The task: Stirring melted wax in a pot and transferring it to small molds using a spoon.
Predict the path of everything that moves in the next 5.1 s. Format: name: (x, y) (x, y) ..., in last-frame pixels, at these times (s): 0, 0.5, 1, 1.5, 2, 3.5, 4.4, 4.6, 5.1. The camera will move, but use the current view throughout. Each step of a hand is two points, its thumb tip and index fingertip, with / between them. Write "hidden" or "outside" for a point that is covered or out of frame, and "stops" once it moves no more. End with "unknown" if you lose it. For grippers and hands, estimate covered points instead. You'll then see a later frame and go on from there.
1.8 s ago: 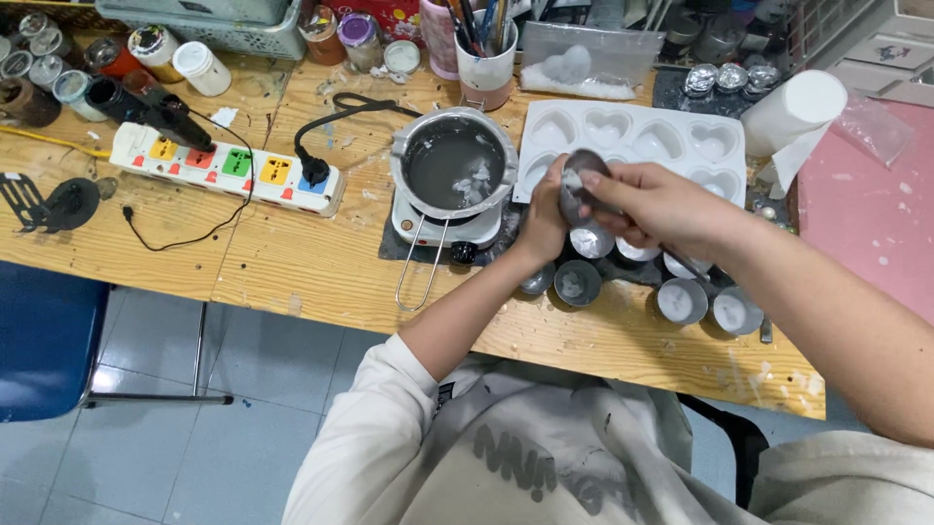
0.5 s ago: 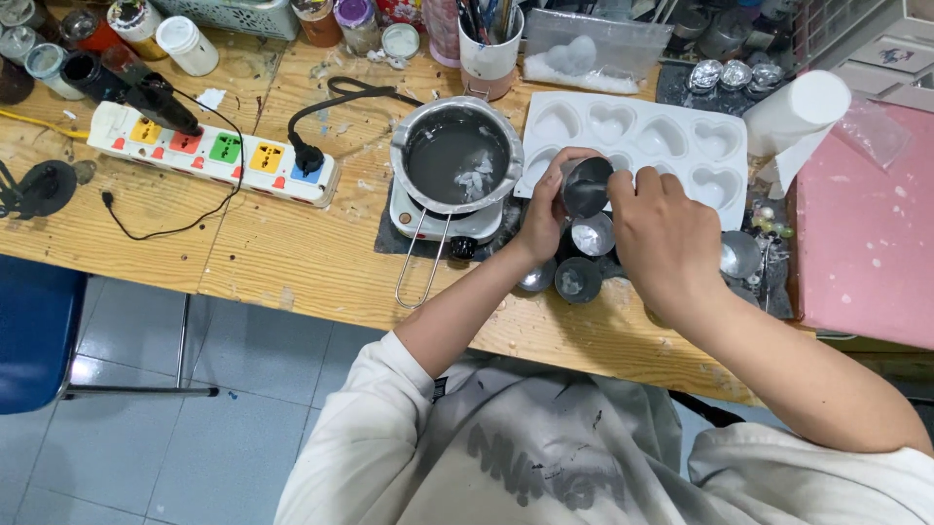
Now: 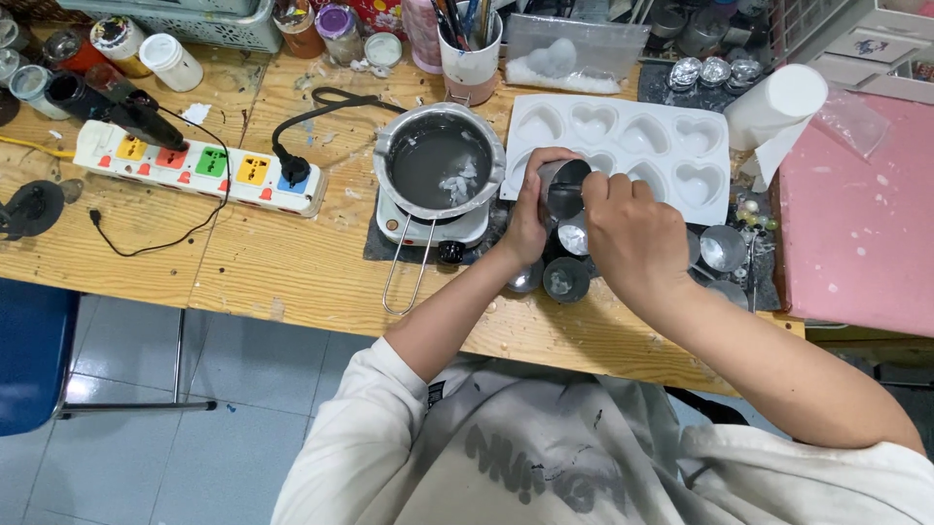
metal spoon: (593, 190) (582, 204) (572, 217) (595, 198) (616, 203) (601, 193) (605, 177) (594, 171) (582, 181)
small metal cup mold: (565, 188) (559, 186) (568, 210) (583, 192) (562, 196) (564, 179) (566, 181) (566, 183) (561, 197)
left hand: (528, 171)/(571, 159) (540, 154)/(574, 175) (572, 183)/(584, 207) (568, 167)/(587, 177) (534, 170)/(564, 180) (535, 155)/(574, 159) (531, 150)/(571, 155) (529, 151)/(571, 163) (542, 169)/(567, 184)
right hand: (611, 205)/(609, 206) (595, 202)/(596, 200) (601, 229)/(602, 227) (590, 210)/(602, 220) (565, 173)/(572, 209) (591, 203)/(598, 186) (605, 182)/(613, 174) (604, 183)/(611, 183) (611, 195)/(607, 192)

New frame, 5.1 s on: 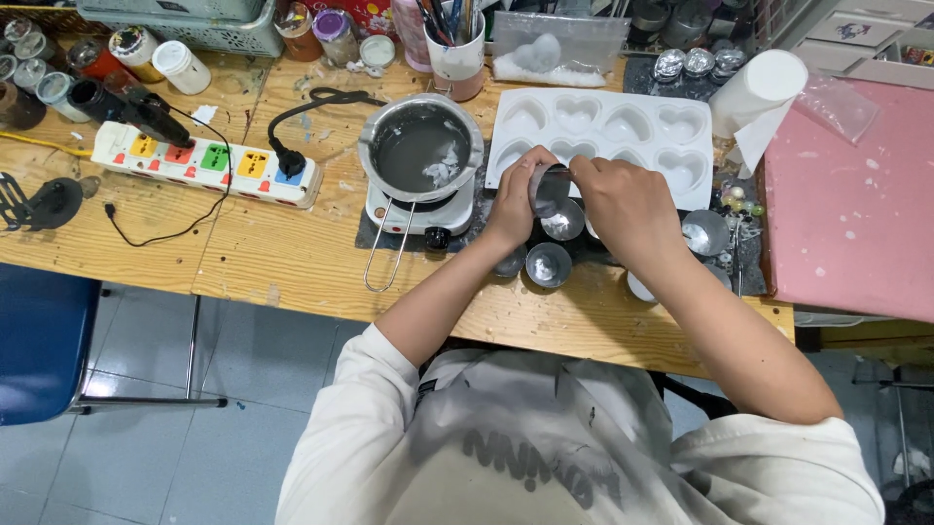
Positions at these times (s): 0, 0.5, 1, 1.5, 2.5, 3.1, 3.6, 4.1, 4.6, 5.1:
metal spoon: (566, 171) (565, 169) (567, 160) (610, 184) (584, 165) (620, 182) (620, 187) (619, 194) (582, 173) (585, 185)
small metal cup mold: (549, 188) (548, 188) (553, 169) (550, 181) (558, 182) (559, 180) (558, 176) (562, 184) (565, 190) (572, 203)
left hand: (528, 162)/(554, 176) (525, 166)/(553, 174) (527, 149)/(557, 146) (530, 152)/(558, 163) (540, 152)/(562, 172) (539, 149)/(563, 167) (534, 139)/(571, 162) (550, 153)/(574, 177) (558, 147)/(582, 180) (574, 167)/(577, 205)
right hand: (594, 184)/(590, 180) (568, 175)/(587, 173) (576, 169)/(587, 172) (562, 173)/(590, 181) (575, 172)/(599, 177) (577, 165)/(597, 174) (578, 169)/(602, 172) (599, 175)/(606, 180) (604, 183)/(607, 182) (601, 192)/(612, 195)

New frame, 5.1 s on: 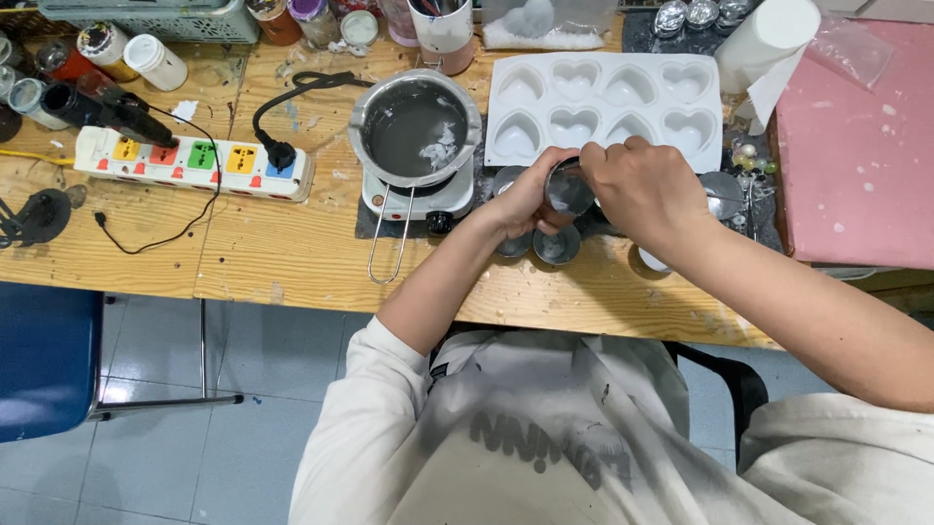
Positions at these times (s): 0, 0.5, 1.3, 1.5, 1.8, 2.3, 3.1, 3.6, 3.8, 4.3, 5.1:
metal spoon: (581, 168) (580, 160) (562, 172) (559, 172) (562, 171) (570, 186) (613, 204) (637, 214) (620, 167) (484, 113) (658, 213)
small metal cup mold: (569, 187) (568, 180) (549, 169) (545, 178) (549, 184) (563, 193) (570, 197) (566, 174) (550, 173) (561, 173) (618, 227)
left hand: (568, 148)/(574, 188) (557, 136)/(569, 186) (514, 146)/(557, 149) (516, 155)/(560, 161) (530, 165)/(561, 168) (556, 148)/(585, 172) (567, 158)/(571, 197) (545, 140)/(567, 162) (520, 146)/(553, 175) (532, 143)/(558, 168) (594, 243)/(616, 194)
right hand: (598, 174)/(611, 176) (583, 173)/(609, 166) (602, 179)/(602, 178) (595, 190)/(593, 185) (595, 198)/(594, 191) (604, 203)/(603, 197) (605, 213)/(608, 210) (572, 180)/(589, 216) (551, 141)/(581, 182) (451, 145)/(471, 99) (644, 221)/(653, 219)

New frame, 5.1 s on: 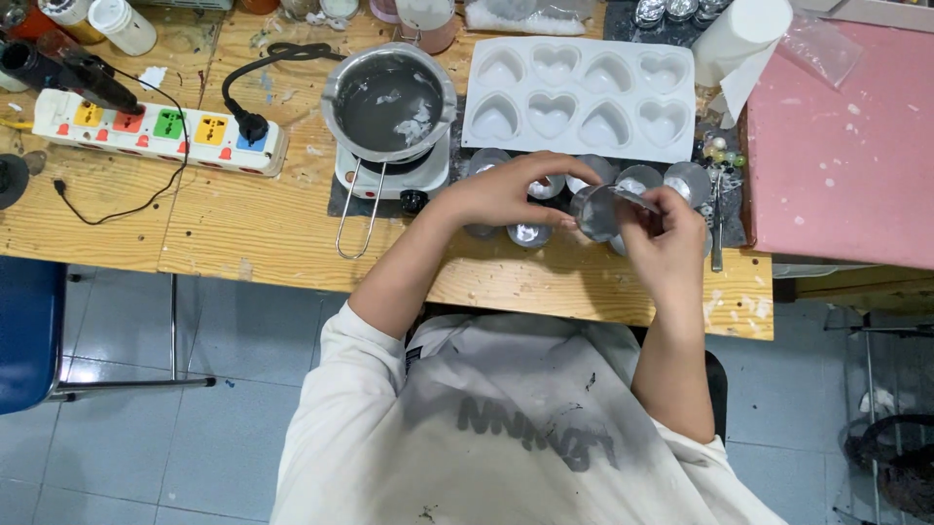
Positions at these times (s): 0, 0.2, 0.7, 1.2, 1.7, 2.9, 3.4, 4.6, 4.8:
metal spoon: (636, 200) (611, 212) (673, 217) (650, 252) (683, 239) (666, 240) (684, 232) (566, 168) (549, 183)
small metal cup mold: (595, 213) (585, 232) (579, 238) (629, 221) (645, 206) (580, 252) stops
small metal cup mold: (622, 241) (622, 241) (622, 241) (622, 241) (622, 241) (639, 246) (646, 235) (540, 164) (534, 172)
left hand: (571, 228)/(595, 179) (550, 234)/(559, 198) (561, 256)/(565, 239) (583, 238)/(592, 211) (551, 251)/(564, 224) (600, 201)/(594, 155) (624, 217)/(640, 181) (505, 142)/(548, 140) (496, 143)/(544, 149)
right hand: (622, 208)/(631, 206) (611, 225)/(622, 218) (656, 228)/(653, 215) (626, 258)/(630, 243) (639, 236)/(654, 234) (656, 249)/(672, 235) (666, 238)/(678, 228) (583, 177)/(588, 170) (567, 192)/(572, 186)

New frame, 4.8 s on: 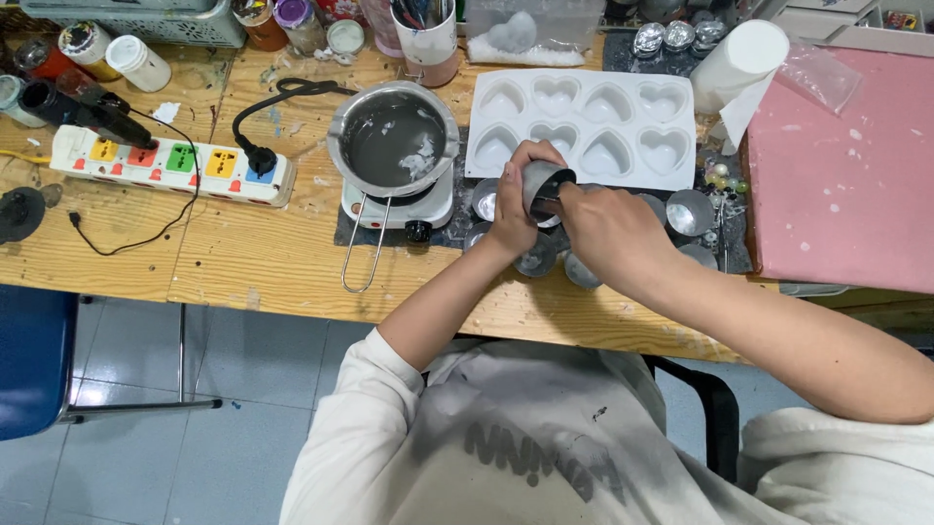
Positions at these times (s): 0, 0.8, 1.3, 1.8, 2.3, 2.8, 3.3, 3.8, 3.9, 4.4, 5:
metal spoon: (560, 201) (561, 183) (560, 191) (618, 200) (457, 114) (560, 163) (562, 181) (565, 193) (569, 194) (630, 230) (454, 118)
small metal cup mold: (547, 191) (549, 180) (553, 184) (545, 166) (559, 175) (555, 166) (550, 180) (563, 184) (564, 181) (564, 174) (580, 177)
left hand: (509, 162)/(555, 168) (513, 153)/(555, 160) (528, 146)/(564, 175) (507, 141)/(546, 157) (516, 144)/(557, 156) (505, 147)/(545, 145) (505, 165)/(540, 165) (532, 153)/(559, 177) (534, 157)/(560, 167) (525, 143)/(556, 165) (533, 148)/(548, 181)
right hand: (578, 209)/(582, 204) (574, 199)/(584, 197) (563, 211)/(574, 209) (554, 167)/(571, 206) (428, 136)/(448, 92) (589, 184)/(587, 169) (577, 202)/(583, 198) (585, 213)/(583, 212) (568, 212)/(581, 219) (551, 194)/(572, 214) (430, 133)/(465, 113)

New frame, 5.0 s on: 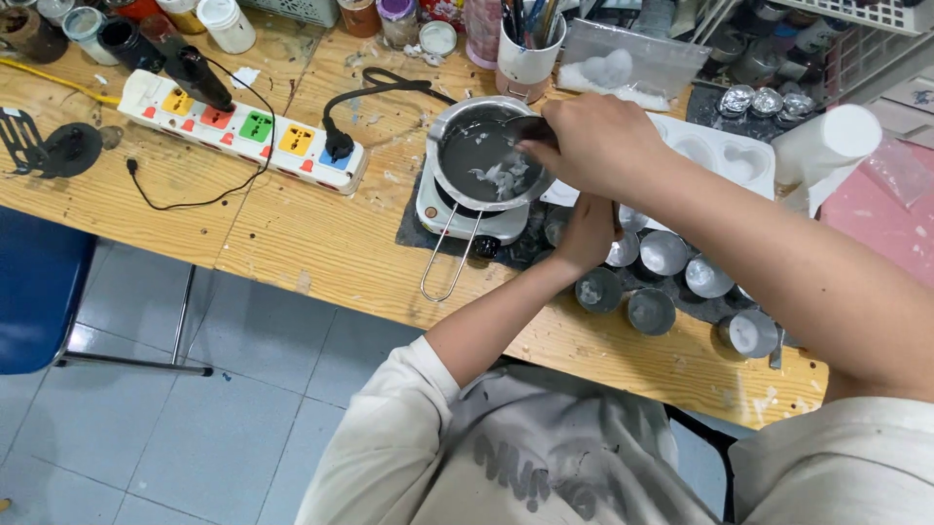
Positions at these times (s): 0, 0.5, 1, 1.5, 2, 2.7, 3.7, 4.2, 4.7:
metal spoon: (552, 134) (697, 132) (783, 329) (749, 343) (682, 280) (532, 176) (534, 151) (518, 173) (550, 161)
small metal cup mold: (628, 214) (631, 191) (684, 294) (665, 311) (665, 311) (665, 311) (665, 311) hidden hidden
left hand: (605, 178)/(611, 212) (598, 158)/(643, 169) (705, 325)/(738, 274) (735, 305)/(751, 250) (618, 246)/(615, 232) (469, 275)/(462, 249) (485, 264)/(467, 262) (474, 246)/(497, 258) (493, 277)/(500, 263)
right hand: (526, 144)/(562, 132) (666, 159)/(679, 136) (790, 288)/(757, 280) (761, 315)/(738, 302) (751, 333)/(732, 311) (527, 190)/(536, 176) (555, 153)/(557, 150) (539, 166)/(535, 166) (567, 137)/(558, 152)

